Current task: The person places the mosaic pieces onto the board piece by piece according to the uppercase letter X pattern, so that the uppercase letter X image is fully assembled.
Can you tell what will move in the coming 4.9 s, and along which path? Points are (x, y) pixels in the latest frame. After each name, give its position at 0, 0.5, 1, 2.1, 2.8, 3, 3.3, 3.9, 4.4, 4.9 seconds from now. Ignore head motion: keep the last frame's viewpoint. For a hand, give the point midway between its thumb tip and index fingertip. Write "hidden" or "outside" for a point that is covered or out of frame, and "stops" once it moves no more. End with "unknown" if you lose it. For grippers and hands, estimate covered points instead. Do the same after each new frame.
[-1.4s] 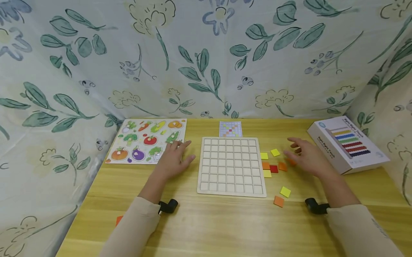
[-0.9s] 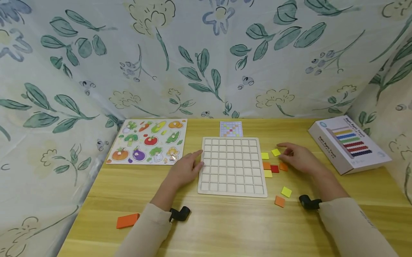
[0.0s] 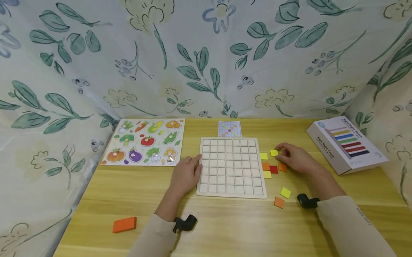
yellow square tile: (274, 153) (273, 151) (254, 147) (214, 148) stops
right hand: (279, 154) (278, 153) (260, 149) (218, 150) (218, 149) (219, 149) (221, 149) (248, 150) (273, 153) (294, 159)

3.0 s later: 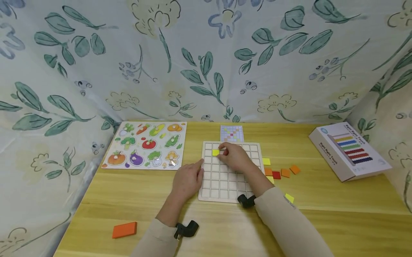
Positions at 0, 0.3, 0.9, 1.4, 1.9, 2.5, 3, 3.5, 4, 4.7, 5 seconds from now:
orange square tile: (295, 169) (295, 169) (295, 169) (295, 169) (295, 169) (295, 170) (294, 167) (278, 162) (253, 155) (248, 154) (248, 155)
right hand: (221, 153) (224, 153) (251, 155) (276, 158) (297, 165) (300, 171) (300, 170) (282, 164) (259, 157) (253, 156) (253, 155)

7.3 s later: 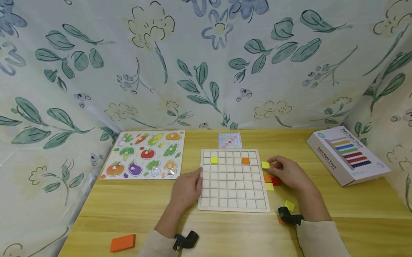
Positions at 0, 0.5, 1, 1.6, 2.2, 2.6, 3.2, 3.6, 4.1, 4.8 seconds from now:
yellow square tile: (265, 165) (258, 165) (238, 167) (222, 169) stops
orange square tile: (267, 178) (267, 178) (267, 178) (267, 178) (267, 178) (268, 177) (268, 176) (270, 174) (267, 171) (237, 171)
right hand: (271, 167) (263, 167) (245, 169) (228, 171) (228, 169) (251, 167) (271, 177) (275, 176) (272, 174) (243, 172)

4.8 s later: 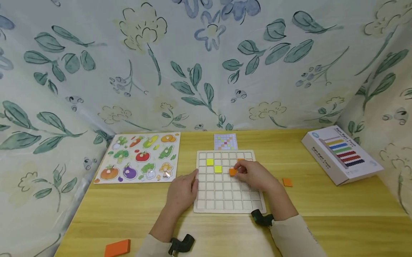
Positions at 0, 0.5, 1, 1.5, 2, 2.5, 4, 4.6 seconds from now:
red square tile: hidden hidden hidden hidden (274, 180) (272, 179) (228, 178) (226, 177)
right hand: (239, 173) (240, 170) (241, 170) (267, 176) (280, 182) (277, 180) (234, 181) (232, 180)

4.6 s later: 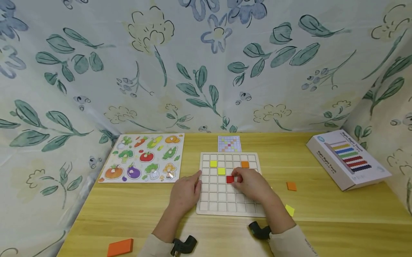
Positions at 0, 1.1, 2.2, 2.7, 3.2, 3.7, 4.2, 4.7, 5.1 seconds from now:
orange square tile: (291, 186) hidden (291, 186) (281, 184) (262, 185) (244, 186) (227, 186) (222, 187) (222, 188)
right hand: (235, 182) (280, 180) (297, 187) (286, 186) (267, 188) (248, 189) (232, 189) stops

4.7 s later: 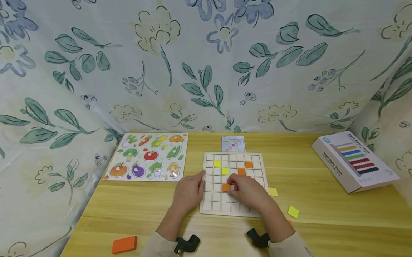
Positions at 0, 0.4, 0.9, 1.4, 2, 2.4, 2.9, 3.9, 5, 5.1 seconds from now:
pale yellow square tile: (273, 191) (273, 191) (273, 191) (273, 191) (273, 191) (273, 189) (266, 185) (244, 189) stops
right hand: (231, 190) (233, 189) (256, 187) (278, 192) (279, 193) (280, 192) (271, 188) (250, 192) (269, 186) (273, 187)

